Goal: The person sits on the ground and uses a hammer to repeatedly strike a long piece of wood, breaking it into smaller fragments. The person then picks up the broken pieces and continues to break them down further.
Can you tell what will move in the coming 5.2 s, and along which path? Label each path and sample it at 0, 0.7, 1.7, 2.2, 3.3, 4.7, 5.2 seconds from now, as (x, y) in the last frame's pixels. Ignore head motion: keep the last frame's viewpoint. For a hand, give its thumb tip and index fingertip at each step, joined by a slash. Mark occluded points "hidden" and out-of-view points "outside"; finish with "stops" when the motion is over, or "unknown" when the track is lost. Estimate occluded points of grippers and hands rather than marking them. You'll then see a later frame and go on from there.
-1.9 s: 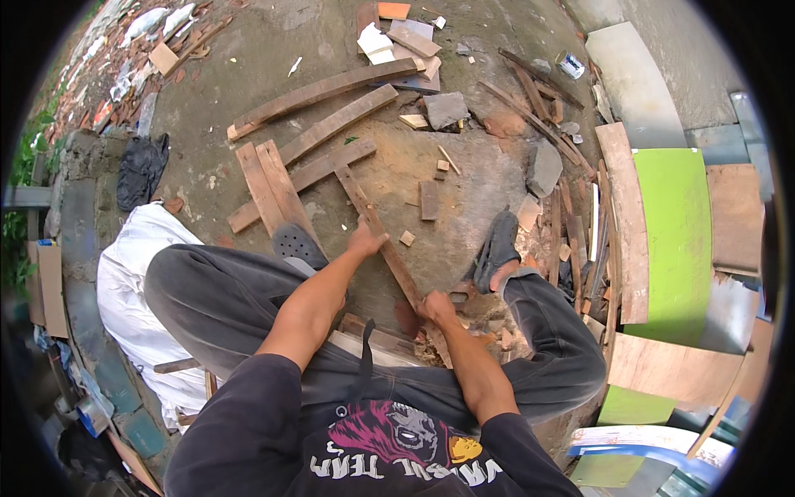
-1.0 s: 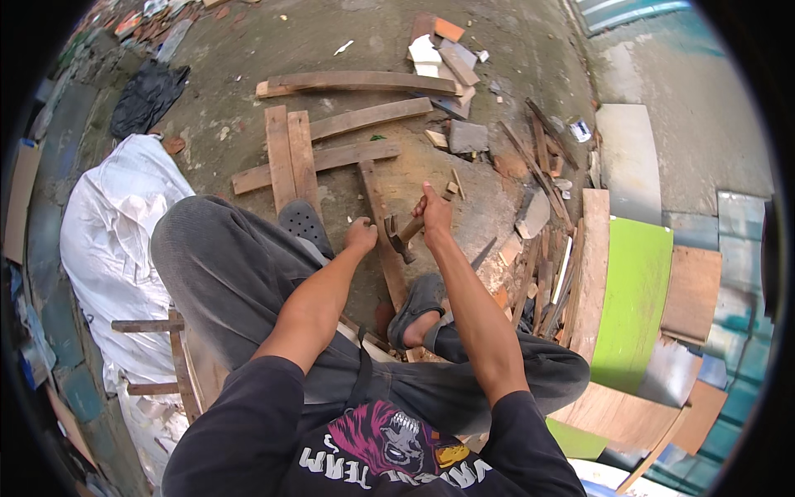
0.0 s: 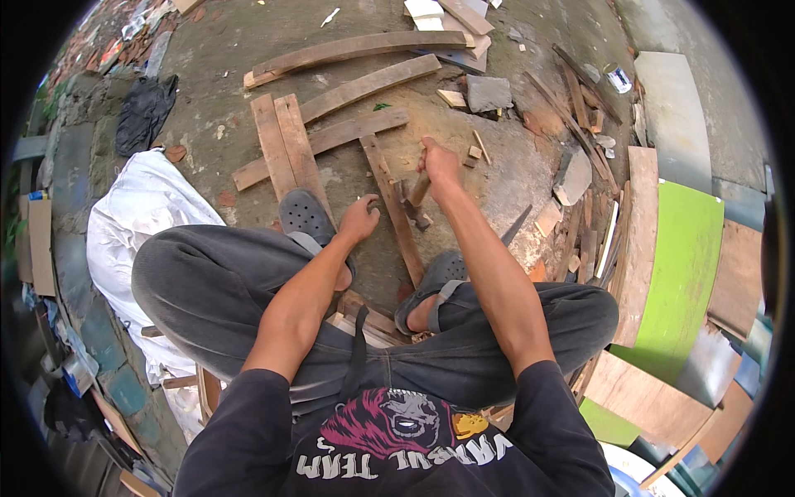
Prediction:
claw hammer with wooden handle: (417, 194) (400, 178) (383, 197) (398, 186) (407, 200) (381, 147) (381, 146)
small dark wood block: (456, 186) (456, 186) (456, 186) (456, 186) (451, 190) (392, 196) (388, 199)
left hand: (376, 211)/(374, 198) (383, 180)/(385, 168) (379, 176)/(392, 190) (411, 179)/(418, 186) (426, 200)/(412, 187) (392, 127)/(388, 144) (398, 146)/(389, 140)
right hand: (424, 138)/(422, 157) (407, 130)/(400, 153) (380, 195)/(381, 196) (403, 202)/(405, 208) (435, 211)/(459, 202) (409, 197)/(408, 178) (357, 103)/(360, 122)

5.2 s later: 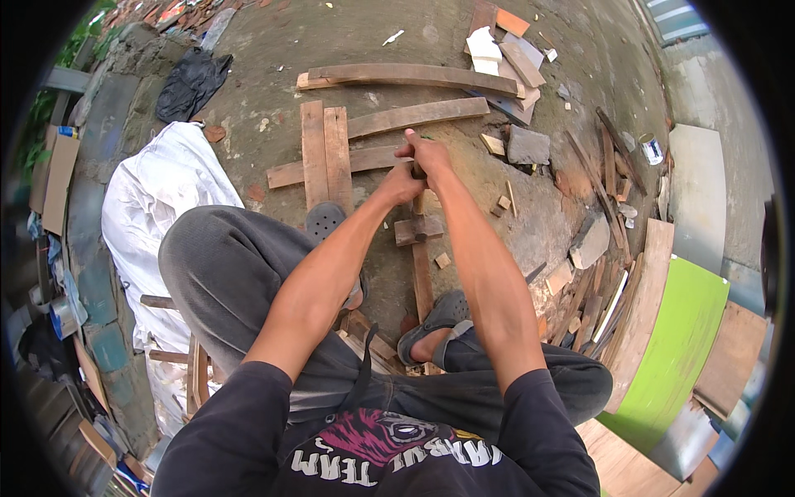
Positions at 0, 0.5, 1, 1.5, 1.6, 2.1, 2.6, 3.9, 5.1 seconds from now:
claw hammer with wooden handle: (419, 180) (409, 192) (417, 197) (408, 209) (417, 210) (411, 211) hidden (420, 212) (412, 211)
medium wooden plank: (416, 116) (416, 116) (416, 116) (416, 116) (416, 116) (416, 116) (416, 116) (421, 129) (450, 112)
left hand: (435, 184)/(428, 175) (429, 199)/(424, 183) (418, 205)/(424, 199) (396, 210)/(395, 228) (401, 211)/(402, 235) (385, 203)/(384, 215) (408, 153)/(423, 163) (437, 210)/(432, 214) (426, 228)/(416, 227)
right hand: (406, 133)/(404, 152) (405, 155)/(406, 174) (417, 164)/(416, 181) (410, 161)/(413, 179) (421, 164)/(421, 182) (411, 165)/(410, 184) (403, 163)/(399, 161) (447, 144)/(448, 125) (493, 172)/(504, 145)

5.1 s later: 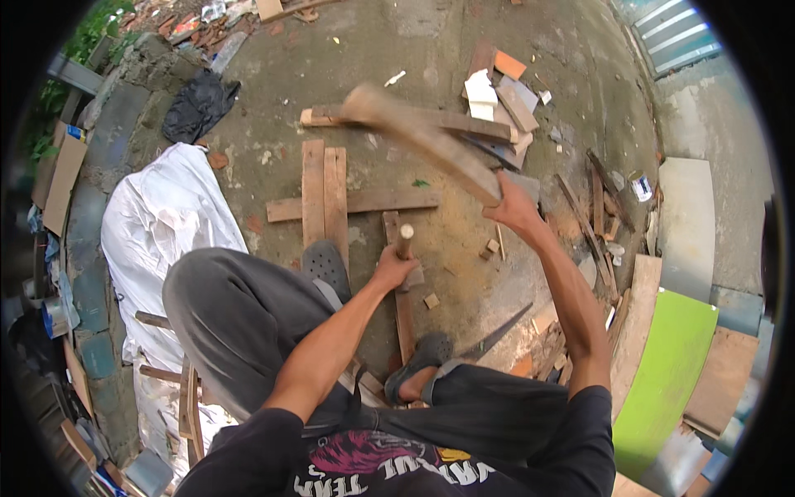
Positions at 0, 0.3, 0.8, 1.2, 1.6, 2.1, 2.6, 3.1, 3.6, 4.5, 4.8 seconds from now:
claw hammer with wooden handle: (404, 245) (406, 240) (407, 246) (407, 249) (442, 331) (377, 251) (377, 243) (403, 272) (419, 279) (474, 324) (462, 338)
medium wooden plank: (445, 152) (416, 161) (450, 128) (438, 134) (451, 147) (469, 246) (491, 278) (491, 278) (483, 258) (479, 251) (479, 251)
left hand: (416, 262)/(406, 261) (415, 260)/(405, 260) (418, 261)/(408, 261) (419, 261)/(410, 261) (453, 338)/(452, 325) (398, 246)/(391, 257) (370, 210)/(362, 234) (423, 250)/(402, 266) (427, 291)/(416, 296) (406, 258)/(377, 238) (398, 261)/(376, 247)
right hand: (483, 210)/(495, 184) (471, 210)/(478, 179) (468, 190)/(482, 168) (467, 198)/(478, 174) (484, 211)/(494, 183) (470, 275)/(491, 265) (460, 273)/(461, 247) (456, 304)/(453, 306) (486, 270)/(498, 258) (477, 348)/(484, 347) (462, 359)/(477, 356)

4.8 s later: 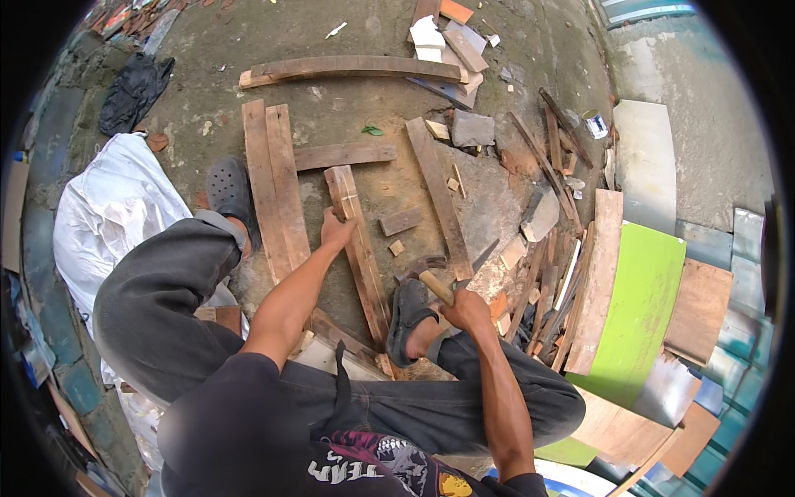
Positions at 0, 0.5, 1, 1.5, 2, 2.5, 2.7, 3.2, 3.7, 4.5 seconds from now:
claw hammer with wooden handle: (439, 288) (444, 284) (441, 273) (455, 259) (424, 246) (424, 173) (488, 141) (609, 149) (641, 170) (568, 229)
long wooden beam with nails: (360, 256) (368, 255) (371, 261) (384, 262) (390, 184) (397, 134) (457, 126) (571, 150) (594, 101) (325, 111)
left hand: (359, 220)/(334, 209) (358, 210)/(358, 208) (364, 202)/(358, 199) (398, 201)/(371, 197) (411, 65)/(393, 73) (384, 78)/(348, 79) (442, 213)/(412, 180) (564, 173)/(549, 129) (599, 90)/(597, 38) (282, 122)/(321, 91)
right hand: (442, 310)/(457, 305) (444, 306)/(459, 304) (438, 291)/(452, 286) (450, 275)/(464, 273) (399, 270)/(411, 272) (391, 197)/(400, 192) (448, 159)/(455, 157) (585, 133)/(573, 136) (633, 152)/(614, 145) (563, 230)/(559, 228)

